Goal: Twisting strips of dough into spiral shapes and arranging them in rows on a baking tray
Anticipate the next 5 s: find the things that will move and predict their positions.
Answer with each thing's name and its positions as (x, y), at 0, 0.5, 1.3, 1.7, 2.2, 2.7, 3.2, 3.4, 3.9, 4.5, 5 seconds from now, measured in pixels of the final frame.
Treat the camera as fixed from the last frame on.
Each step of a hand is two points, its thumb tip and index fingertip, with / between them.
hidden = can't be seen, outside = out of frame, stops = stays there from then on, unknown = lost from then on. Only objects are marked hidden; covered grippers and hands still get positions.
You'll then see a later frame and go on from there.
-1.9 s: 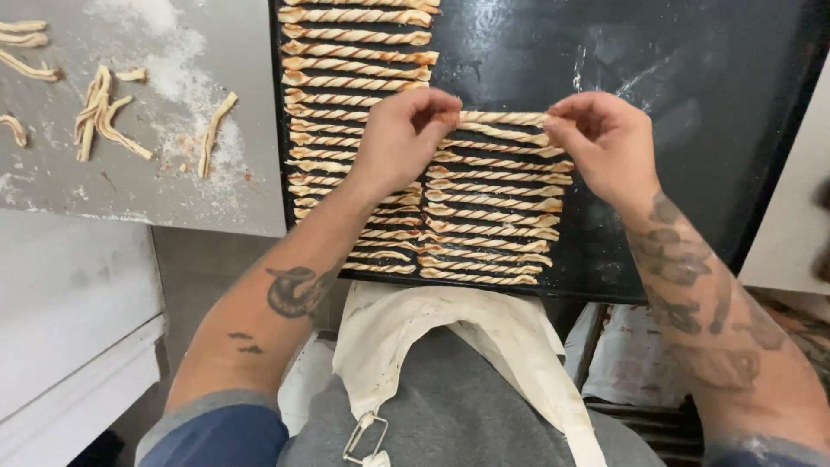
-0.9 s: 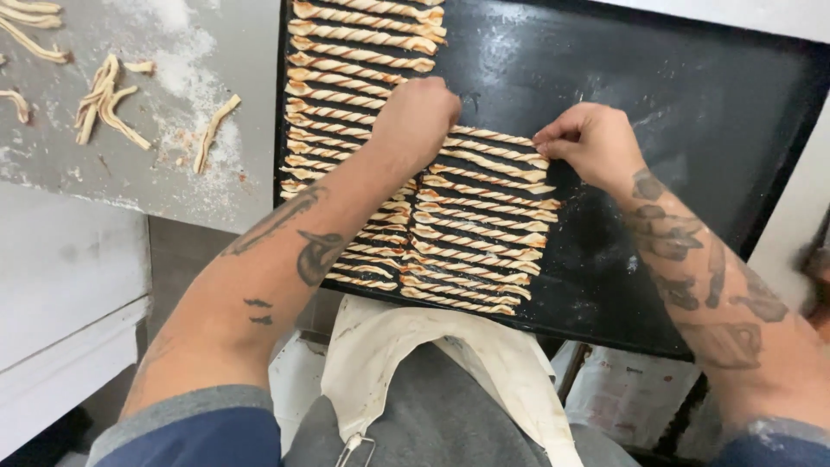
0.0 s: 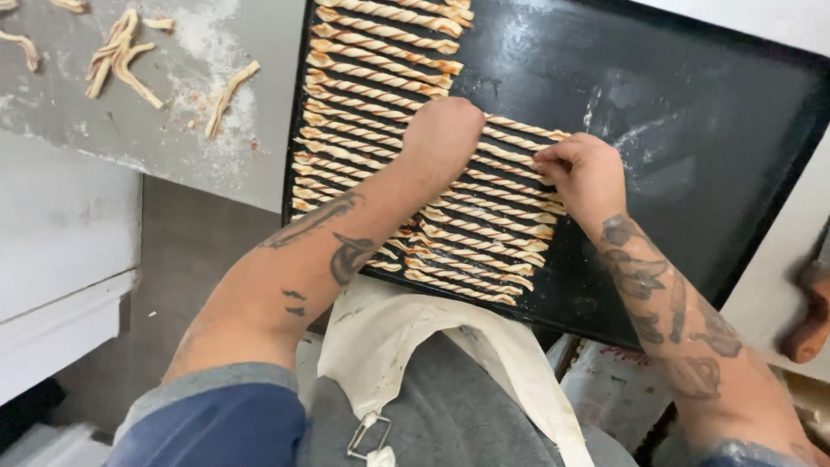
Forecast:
dough strip with red filling: (226, 96) (226, 96) (298, 150) (287, 154) (414, 250) (477, 255) (517, 253) (520, 231) (512, 110) (518, 112) (498, 114)
left hand: (464, 124)/(461, 136) (382, 148)/(421, 128) (239, 164)/(248, 126) (195, 160)/(201, 135) (368, 244)/(387, 255) (420, 272)/(436, 248) (454, 245)/(467, 242) (466, 242)/(479, 242) (465, 96)/(479, 99) (464, 83)/(471, 87) (356, 126)/(402, 94)
right hand: (539, 164)/(538, 157) (580, 192)/(576, 178) (263, 209)/(274, 140) (272, 210)/(282, 181) (415, 251)/(405, 244) (511, 264)/(505, 253) (601, 242)/(575, 238) (542, 243)/(603, 180) (555, 123)/(550, 114) (564, 127)/(561, 118) (611, 148)/(615, 128)

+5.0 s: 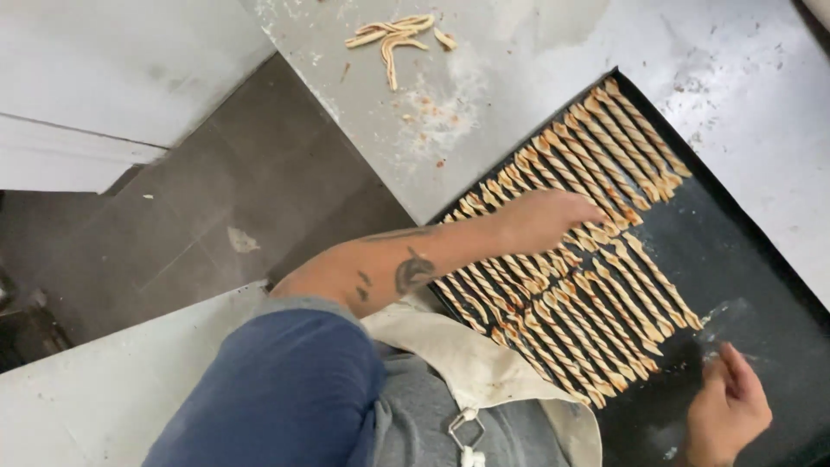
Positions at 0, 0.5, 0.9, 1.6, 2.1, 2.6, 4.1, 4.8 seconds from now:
dough strip with red filling: (388, 32) (391, 37) outside (401, 67) (412, 104) (419, 109) (487, 306) (511, 257)
thin dough strip with red filling: (386, 25) (397, 33) (382, 15) hidden hidden (478, 63) stops
left hand: (554, 217)/(610, 222) (365, 50)/(358, 53) outside outside (406, 105)/(425, 75) (414, 82)/(421, 84) (509, 302)/(537, 247) (496, 237)/(545, 188)
right hand: (719, 358)/(730, 346) (629, 370)/(637, 362) (535, 286)/(541, 271) (429, 152)/(422, 159) (412, 97)/(404, 112) (460, 81)/(505, 17) (504, 302)/(516, 285) (518, 272)/(529, 255)

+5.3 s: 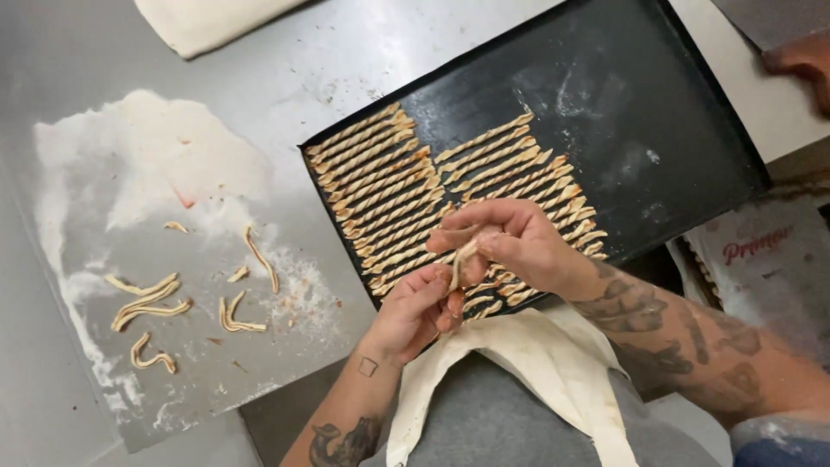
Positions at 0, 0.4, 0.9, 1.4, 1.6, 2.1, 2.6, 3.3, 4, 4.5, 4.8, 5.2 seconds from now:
dough strip with red filling: (460, 257) (512, 201) (539, 174) (496, 132) (475, 130) (476, 131) (481, 131) (473, 133) stops
dough strip with red filling: (148, 300) (148, 300) (148, 300) (148, 300) (148, 300) (148, 300) (148, 300) (148, 300) (170, 290) (102, 302) (156, 317) (285, 352)
left hand: (446, 276)/(459, 280) (475, 229)/(475, 215) (499, 202)/(508, 198) (473, 160)/(471, 151) (444, 142)/(446, 137) (433, 157)/(443, 150) (434, 139)/(440, 147) (155, 305)/(155, 299) (140, 307)/(129, 313) (101, 301)/(98, 297) (119, 359)/(140, 330) (269, 379)/(236, 340)
right hand: (478, 245)/(445, 227) (531, 188)/(517, 172) (574, 115)/(558, 139) (520, 116)/(518, 94) (505, 118)/(501, 112) (512, 117)/(508, 116) (514, 114)/(508, 114) (586, 169)/(585, 165) (526, 254)/(525, 233) (528, 254)/(521, 245) (395, 296)/(382, 283) (355, 339)/(331, 331)

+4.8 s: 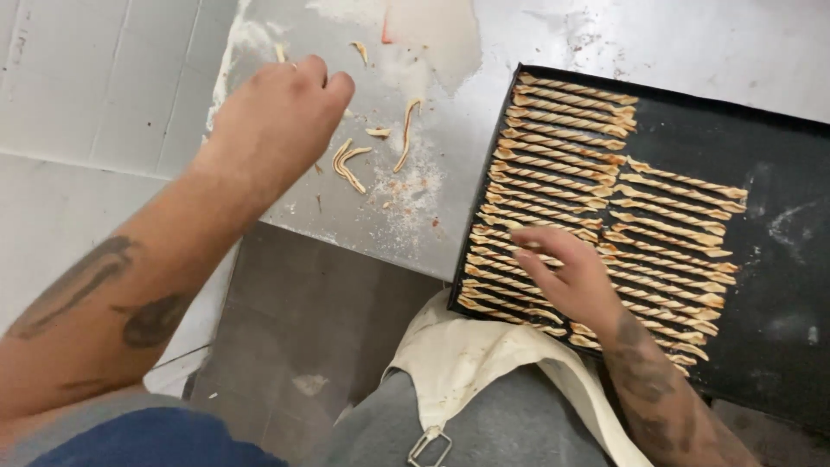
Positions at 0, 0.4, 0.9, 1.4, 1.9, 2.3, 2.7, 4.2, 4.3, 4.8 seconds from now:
dough strip with red filling: (315, 106) (453, 229) (636, 262) (734, 307) (725, 302) (708, 295) (710, 305) (675, 169) (669, 171) (677, 165)
left hand: (281, 116)/(313, 107) (441, 239)/(442, 184) (600, 238)/(623, 236) (648, 298)/(654, 295) (647, 297)/(659, 290) (620, 285)/(633, 272) (622, 306)/(635, 308) (613, 153)/(625, 168) (606, 153)/(623, 164) (613, 150)/(621, 150)
right hand: (517, 256)/(512, 236) (500, 265)/(492, 242) (717, 310)/(657, 293) (812, 300)/(798, 286) (772, 305)/(789, 300) (790, 306)/(783, 286) (803, 323)/(805, 261) (718, 184)/(714, 179) (713, 182)/(712, 177) (729, 181)/(726, 172)

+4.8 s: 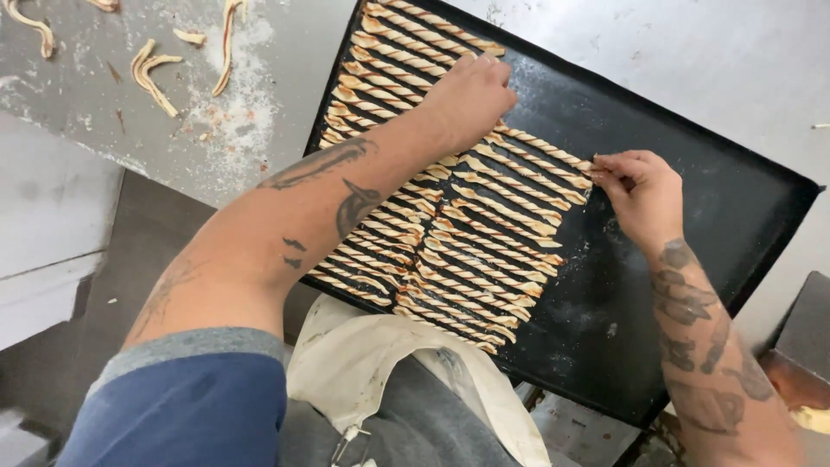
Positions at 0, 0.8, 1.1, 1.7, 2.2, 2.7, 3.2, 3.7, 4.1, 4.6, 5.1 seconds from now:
dough strip with red filling: hidden hidden hidden outside outside (52, 191) (314, 279) (398, 338) (367, 389) (349, 343) (385, 331)
left hand: (484, 115)/(492, 116) (468, 146)/(478, 135) (472, 153)/(481, 151) outside outside outside (284, 265)/(313, 257) (347, 297)/(355, 288) (369, 315)/(372, 336) (324, 298)/(335, 280) (342, 262)/(368, 267)
right hand: (595, 172)/(594, 161) (592, 171)/(596, 167) (610, 201)/(591, 170) (558, 292)/(564, 277) (419, 287)/(423, 269) (150, 204)/(140, 182) (394, 275)/(403, 254) (470, 350)/(470, 325) outside/(365, 416) (421, 359)/(426, 336) (461, 360)/(463, 336)

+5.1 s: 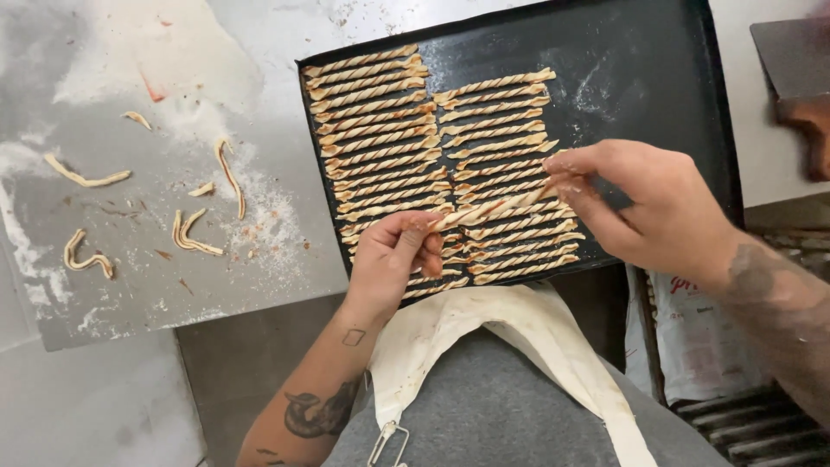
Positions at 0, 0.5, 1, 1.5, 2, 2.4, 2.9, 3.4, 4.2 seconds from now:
dough strip with red filling: (493, 209) (521, 182) (541, 190) (568, 190) (516, 162) (508, 106) (487, 71) (486, 76) (488, 79)
left hand: (423, 222)/(442, 219) (467, 232)/(467, 221) (504, 240)/(518, 237) (522, 246)/(535, 237) (469, 205)/(470, 185) (452, 124)/(447, 94) (438, 86)/(450, 84) (437, 88)/(445, 76) (439, 83)/(446, 87)
right hand: (560, 188)/(548, 169) (597, 201)/(588, 117) (608, 206)/(638, 100) (626, 178)/(649, 113) (586, 146)/(581, 138) (571, 88)/(566, 80) (528, 58)/(530, 61) (529, 68)/(526, 64) (531, 69)/(527, 65)

